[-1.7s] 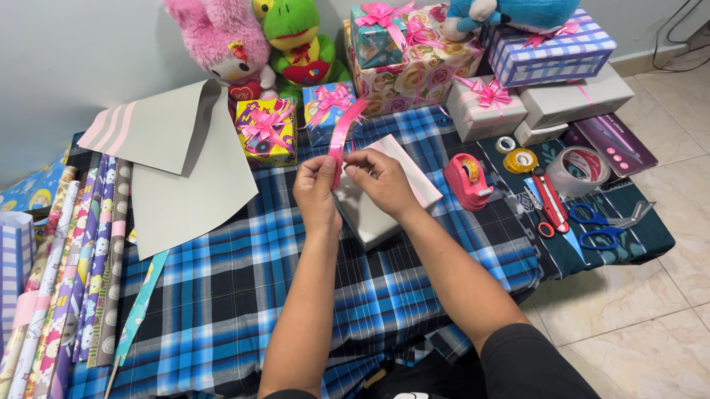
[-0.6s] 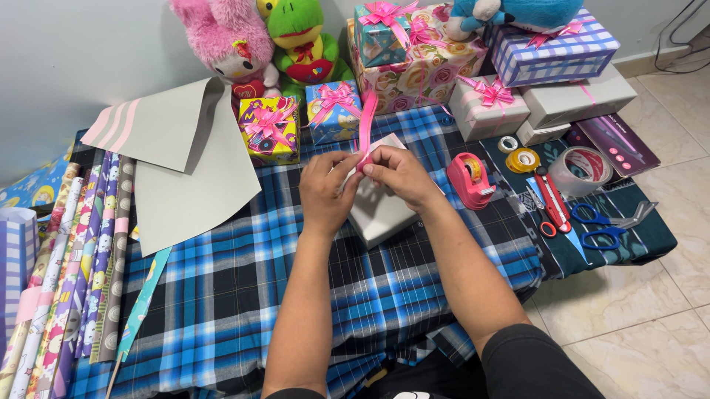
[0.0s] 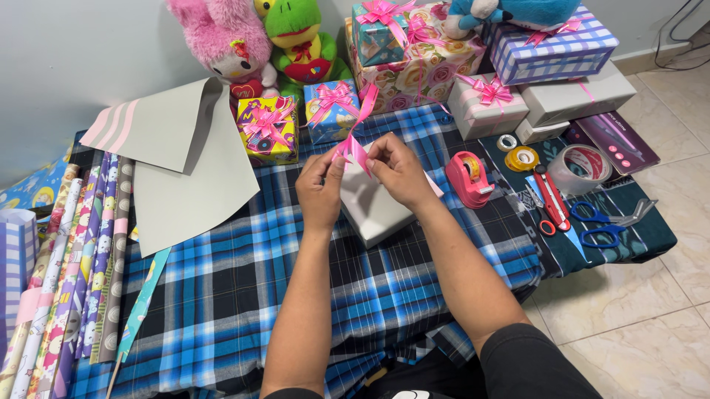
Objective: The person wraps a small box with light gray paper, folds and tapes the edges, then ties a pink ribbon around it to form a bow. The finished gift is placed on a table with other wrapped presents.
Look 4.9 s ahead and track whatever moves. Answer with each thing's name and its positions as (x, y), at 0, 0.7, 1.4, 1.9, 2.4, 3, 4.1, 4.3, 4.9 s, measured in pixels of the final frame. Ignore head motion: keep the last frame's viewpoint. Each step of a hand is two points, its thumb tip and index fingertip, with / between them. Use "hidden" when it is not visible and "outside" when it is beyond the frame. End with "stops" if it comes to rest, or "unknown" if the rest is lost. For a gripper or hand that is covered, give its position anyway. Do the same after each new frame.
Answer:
pink ribbon pull bow: (354, 144) (358, 134) (356, 149) (350, 150) (355, 150) (345, 148) (330, 150) (321, 151) (292, 146)
left hand: (342, 158)/(341, 147) (350, 163)/(353, 151) (352, 163)/(355, 163) (344, 163)/(347, 162) (347, 166)/(348, 166) (338, 163)/(340, 162) (331, 166)/(315, 165) (323, 166)/(309, 166) (296, 161)/(285, 166)
right hand: (366, 161)/(370, 155) (362, 162)/(362, 160) (360, 171)/(360, 171) (356, 174)/(354, 175) (351, 177)/(353, 177) (355, 174)/(355, 175) (355, 180)/(357, 181) (356, 181)/(356, 180) (351, 184)/(354, 183)

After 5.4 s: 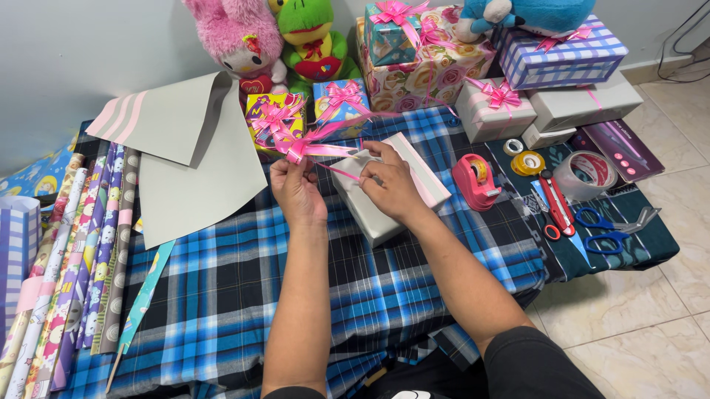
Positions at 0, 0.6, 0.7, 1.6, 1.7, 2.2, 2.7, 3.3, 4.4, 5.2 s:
pink ribbon pull bow: (296, 147) (289, 152) (288, 152) (323, 149) (332, 148) (331, 150) (358, 151) (334, 157) (314, 160) (290, 146)
left hand: (298, 155)/(288, 163) (291, 158)/(283, 163) (290, 160)/(285, 159) (312, 153)/(295, 151) (321, 154)/(304, 150) (320, 154)/(308, 157) (356, 160)/(344, 158) (330, 161)/(317, 159) (313, 162)/(304, 163) (295, 156)/(288, 154)
right hand: (362, 184)/(366, 183) (350, 202)/(353, 199) (350, 205)/(352, 202) (357, 196)/(361, 195) (363, 192)/(366, 189) (360, 177)/(362, 172) (365, 163)/(367, 150) (349, 177)/(348, 162) (334, 192)/(342, 191) (332, 211)/(338, 209)

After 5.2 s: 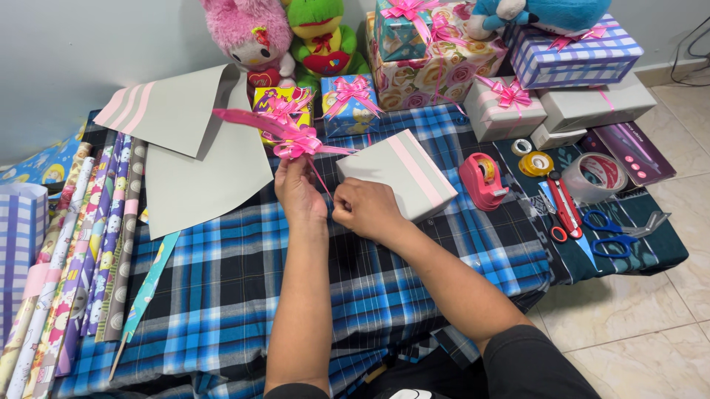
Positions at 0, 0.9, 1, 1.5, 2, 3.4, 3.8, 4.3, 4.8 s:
pink ribbon pull bow: (297, 142) (297, 150) (303, 151) (284, 148) (309, 156) (303, 155) (294, 154) (297, 155) (326, 165)
left hand: (301, 152)/(295, 150) (295, 158)/(294, 145) (301, 161)/(299, 143) (282, 160)/(284, 145) (305, 162)/(305, 147) (288, 162)/(294, 143) (279, 162)/(288, 144) (281, 161)/(290, 146) (323, 170)/(303, 154)
right hand: (337, 208)/(343, 206) (334, 188)/(337, 175) (325, 184)/(330, 168) (351, 171)/(360, 167) (319, 174)/(325, 166) (326, 202)/(335, 198) (326, 207)/(332, 203) (331, 212)/(332, 208) (385, 153)/(384, 146)

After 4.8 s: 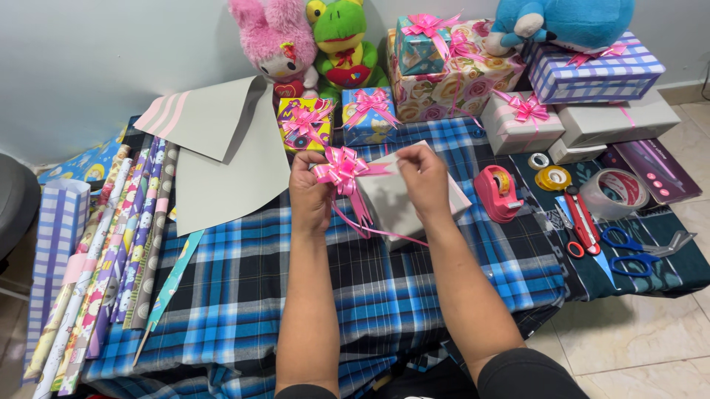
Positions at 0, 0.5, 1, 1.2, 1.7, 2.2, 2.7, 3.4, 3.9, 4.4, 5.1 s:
pink ribbon pull bow: (342, 170) (354, 184) (354, 183) (354, 184) (353, 178) (349, 178) (343, 173) (341, 164) (336, 163) (358, 171) (337, 165)
left hand: (338, 174)/(321, 159) (350, 184)/(335, 167) (351, 186)/(335, 172) (350, 182)/(334, 172) (350, 180)/(333, 171) (352, 181)/(335, 172) (341, 178)/(324, 168) (335, 171)/(326, 166) (334, 168)/(318, 164) (355, 176)/(339, 170) (328, 173)/(326, 161)
right hand: (399, 160)/(398, 153) (370, 183)/(377, 175) (367, 190)/(376, 180) (365, 189)/(376, 179) (361, 191)/(369, 177) (354, 191)/(361, 176) (385, 178)/(390, 169) (347, 193)/(343, 179) (387, 165)/(397, 139) (372, 175)/(381, 150) (344, 197)/(348, 184)

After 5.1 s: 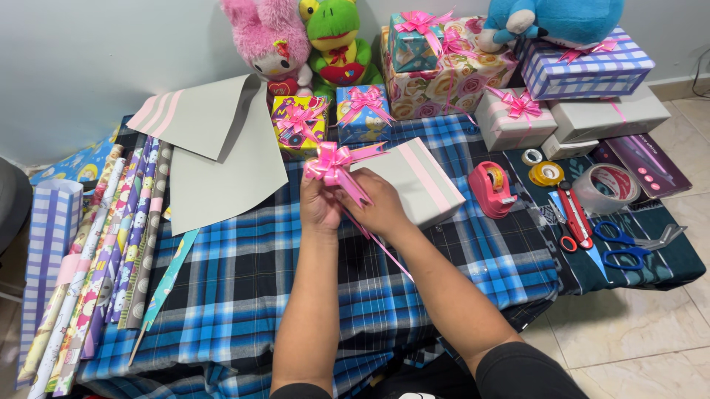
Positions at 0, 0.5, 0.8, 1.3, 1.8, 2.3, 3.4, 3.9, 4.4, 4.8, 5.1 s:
pink ribbon pull bow: (332, 164) (342, 164) (343, 164) (343, 167) (348, 176) (345, 167) (352, 166) (361, 176) (394, 174) (399, 181) (401, 180)
left hand: (323, 172)/(320, 159) (335, 170)/(327, 165) (334, 168)/(330, 165) (333, 168)/(332, 164) (346, 178)/(331, 164) (345, 177)/(343, 164) (351, 177)/(351, 168) (355, 181)/(358, 180) (371, 187)/(368, 191) (369, 195)/(360, 191) (367, 196)/(356, 193)
right hand: (339, 196)/(343, 182) (340, 187)/(345, 171) (348, 187)/(347, 179) (344, 193)/(341, 185) (352, 190)/(350, 175) (366, 179)/(360, 172) (364, 185)/(363, 178) (405, 157)/(403, 153) (440, 153)/(435, 147) (443, 165)/(442, 160) (445, 168)/(444, 167)

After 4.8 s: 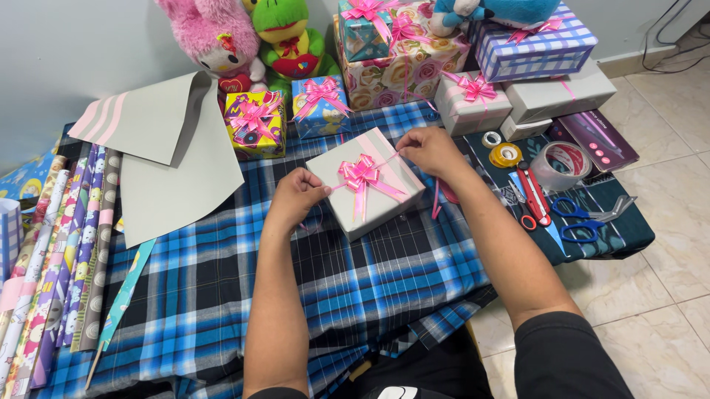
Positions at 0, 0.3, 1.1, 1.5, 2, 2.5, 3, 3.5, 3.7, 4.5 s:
gray gift box with pink stripes: (365, 182) (365, 182) (353, 170) (354, 175) (357, 177) (355, 182) (352, 179) stops
left hand: (330, 189)/(320, 186) (328, 191)/(317, 188) (310, 184)/(302, 164) (306, 187)/(313, 173) (307, 186)/(314, 172) (309, 187)/(311, 176) (306, 183)/(309, 176) (301, 183)/(307, 179) (303, 185)/(307, 178) (305, 189)/(305, 179)
right hand: (403, 153)/(402, 148) (406, 156)/(405, 155) (404, 155)/(402, 154) (404, 155)/(403, 158) (408, 156)/(406, 159) (409, 163)/(407, 161) (404, 160)/(402, 161) (401, 159)/(399, 159) (400, 160)/(397, 159) (397, 162)/(395, 164)

